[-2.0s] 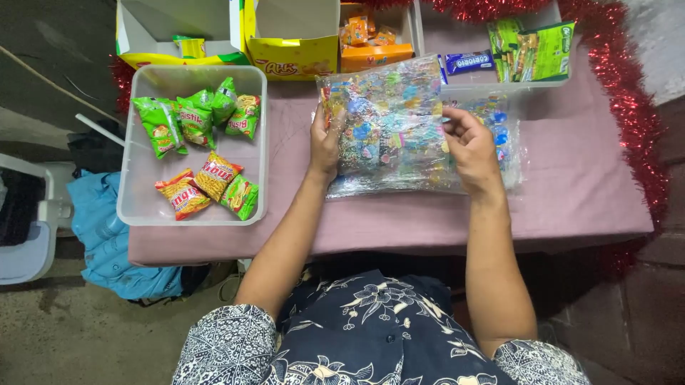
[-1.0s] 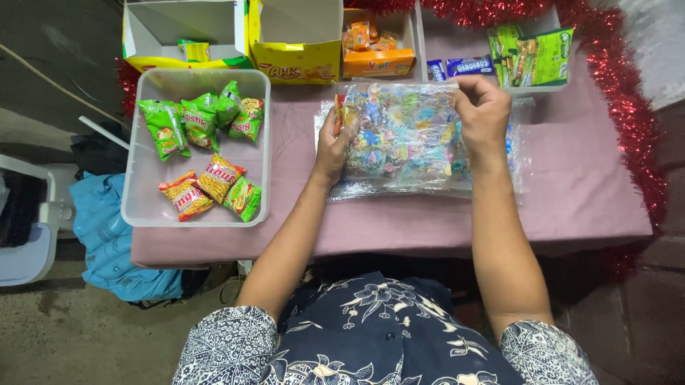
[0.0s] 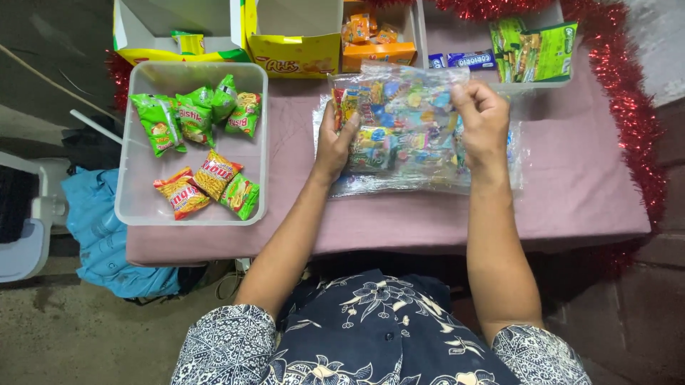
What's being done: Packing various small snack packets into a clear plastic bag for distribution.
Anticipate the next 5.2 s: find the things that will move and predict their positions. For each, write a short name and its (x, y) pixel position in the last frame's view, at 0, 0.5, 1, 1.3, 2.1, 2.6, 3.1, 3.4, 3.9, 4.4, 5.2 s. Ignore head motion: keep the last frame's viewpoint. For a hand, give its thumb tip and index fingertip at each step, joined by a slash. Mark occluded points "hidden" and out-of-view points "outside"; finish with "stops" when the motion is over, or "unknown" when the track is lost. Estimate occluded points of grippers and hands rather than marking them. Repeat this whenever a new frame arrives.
clear printed plastic bag with snacks: (398, 122) (392, 118) (388, 110) (386, 106) (395, 122) (398, 126) (400, 127) (400, 128) (397, 123) (389, 119) (400, 124)
left hand: (357, 115)/(353, 97) (347, 110)/(346, 92) (344, 111)/(339, 91) (341, 113)/(337, 95) (349, 113)/(349, 96) (350, 114)/(350, 102) (351, 115)/(352, 103) (350, 119)/(351, 109) (346, 115)/(346, 102) (344, 114)/(340, 95) (350, 115)/(347, 97)
right hand: (456, 82)/(454, 101) (446, 107)/(447, 124) (467, 113)/(456, 122) (469, 117)/(465, 108) (459, 101)/(458, 94) (460, 84)/(466, 56) (457, 89)/(461, 103) (472, 81)/(467, 101) (465, 98)/(461, 117) (444, 119)/(450, 131) (477, 80)/(466, 93)

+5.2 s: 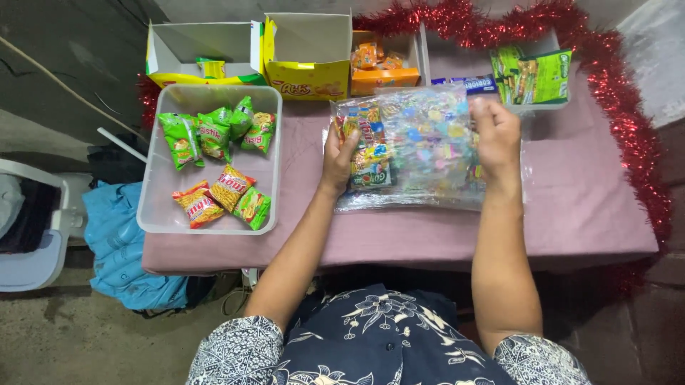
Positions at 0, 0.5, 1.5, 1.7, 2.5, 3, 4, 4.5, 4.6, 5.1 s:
clear printed plastic bag with snacks: (405, 141) (408, 146) (396, 133) (393, 128) (388, 119) (397, 127) (406, 140) (410, 143) stops
left hand: (357, 132)/(355, 116) (360, 134)/(359, 124) (346, 131)/(342, 112) (346, 131)/(342, 112) (344, 127)/(334, 107) (349, 129)/(344, 111) (357, 133)/(353, 113) (358, 133)/(357, 119) (354, 134)/(355, 123) (354, 131)/(354, 114)
right hand: (476, 101)/(467, 113) (462, 100)/(467, 80) (455, 126)/(466, 100) (456, 124)/(470, 99) (443, 143)/(456, 145) (461, 139)/(466, 149) (471, 107)/(465, 115) (482, 92)/(478, 83) (469, 96)/(466, 86) (484, 96)/(500, 93)

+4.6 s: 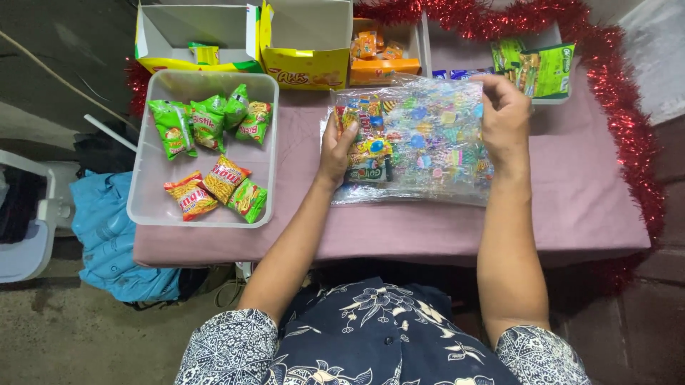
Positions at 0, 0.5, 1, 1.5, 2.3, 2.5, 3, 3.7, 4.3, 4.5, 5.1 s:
clear printed plastic bag with snacks: (409, 135) (413, 131) (407, 130) (403, 122) (405, 125) (410, 130) (412, 139) (415, 137) (412, 129) (410, 124) (410, 121)
left hand: (353, 126)/(354, 115) (353, 123)/(353, 106) (352, 124)/(348, 102) (347, 124)/(342, 106) (347, 122)/(345, 104) (352, 122)/(351, 105) (354, 122)/(356, 108) (357, 124)/(356, 108) (352, 120)/(353, 107) (347, 118)/(348, 105) (347, 117)/(347, 105)
right hand: (472, 89)/(469, 79) (487, 90)/(503, 87) (469, 114)/(473, 123) (469, 122)/(469, 135) (480, 117)/(479, 99) (476, 112)/(483, 103) (472, 94)/(474, 89) (492, 84)/(492, 104) (491, 106)/(486, 127) (487, 119)/(486, 136) (476, 126)/(489, 118)

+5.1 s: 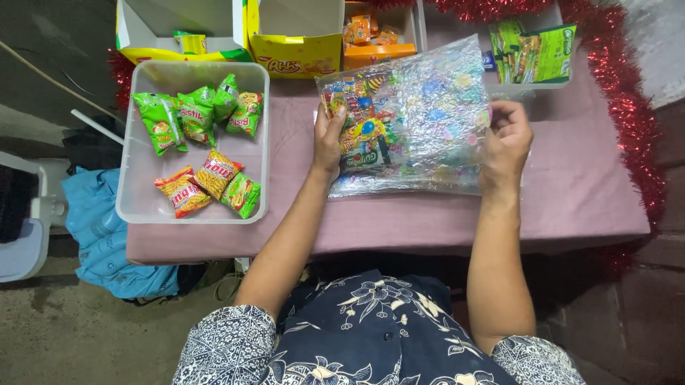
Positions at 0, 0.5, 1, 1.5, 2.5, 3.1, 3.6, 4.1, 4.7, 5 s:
clear printed plastic bag with snacks: (407, 110) (410, 124) (413, 127) (415, 125) (405, 111) (396, 113) (385, 120) (384, 120) (385, 120) (388, 111)
right hand: (474, 115)/(489, 106) (475, 89)/(474, 67) (492, 66)/(506, 52) (493, 75)/(498, 96) (472, 129)/(478, 138) (446, 112)/(446, 116) (410, 140)/(420, 118) (410, 142)/(418, 116) (414, 138)/(425, 125) (440, 118)/(430, 126)

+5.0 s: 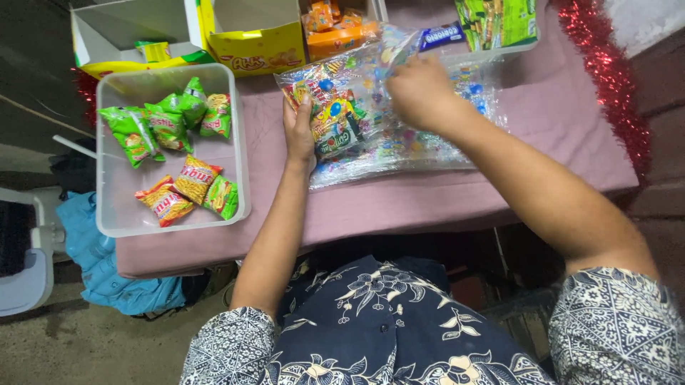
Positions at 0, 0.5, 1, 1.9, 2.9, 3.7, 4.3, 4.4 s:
clear printed plastic bag with snacks: (355, 94) (369, 88) (373, 94) (385, 94) (375, 88) (367, 101) (364, 109) (363, 108)
left hand: (306, 97)/(302, 83) (307, 98)/(304, 80) (309, 100)/(307, 83) (314, 99)/(309, 81) (303, 91)/(299, 80) (316, 88)/(293, 54) (363, 74)/(361, 70) (361, 74)/(359, 72)
right hand: (408, 94)/(400, 104) (438, 75)/(450, 84) (429, 27)/(421, 18) (467, 29)/(455, 3) (449, 35)/(465, 42) (432, 39)/(414, 53) (431, 43)/(415, 30) (425, 49)/(417, 46)

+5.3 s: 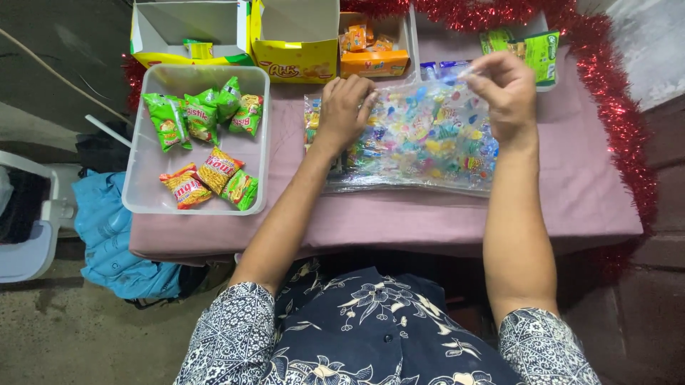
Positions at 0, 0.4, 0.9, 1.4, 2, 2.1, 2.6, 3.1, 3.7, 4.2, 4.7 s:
clear printed plastic bag with snacks: (396, 126) (400, 127) (402, 128) (397, 131) (398, 116) (399, 116) (400, 115) (401, 120) (401, 120) (403, 120) (407, 117)
left hand: (376, 95)/(375, 96) (377, 99)/(376, 96) (371, 96)/(371, 96) (370, 99)/(369, 97) (359, 92)/(360, 92) (361, 92)/(361, 91) (365, 95)/(364, 94) (367, 95)/(366, 93) (368, 96)/(367, 92) (368, 97)/(365, 92) (358, 92)/(348, 94)
right hand: (464, 75)/(474, 69) (473, 71)/(472, 75) (496, 82)/(503, 73) (439, 86)/(446, 67) (486, 90)/(495, 83) (511, 87)/(504, 87) (511, 99)/(508, 91) (489, 105)/(492, 92) (478, 123)/(499, 95) (479, 113)/(492, 83) (497, 94)/(493, 88)

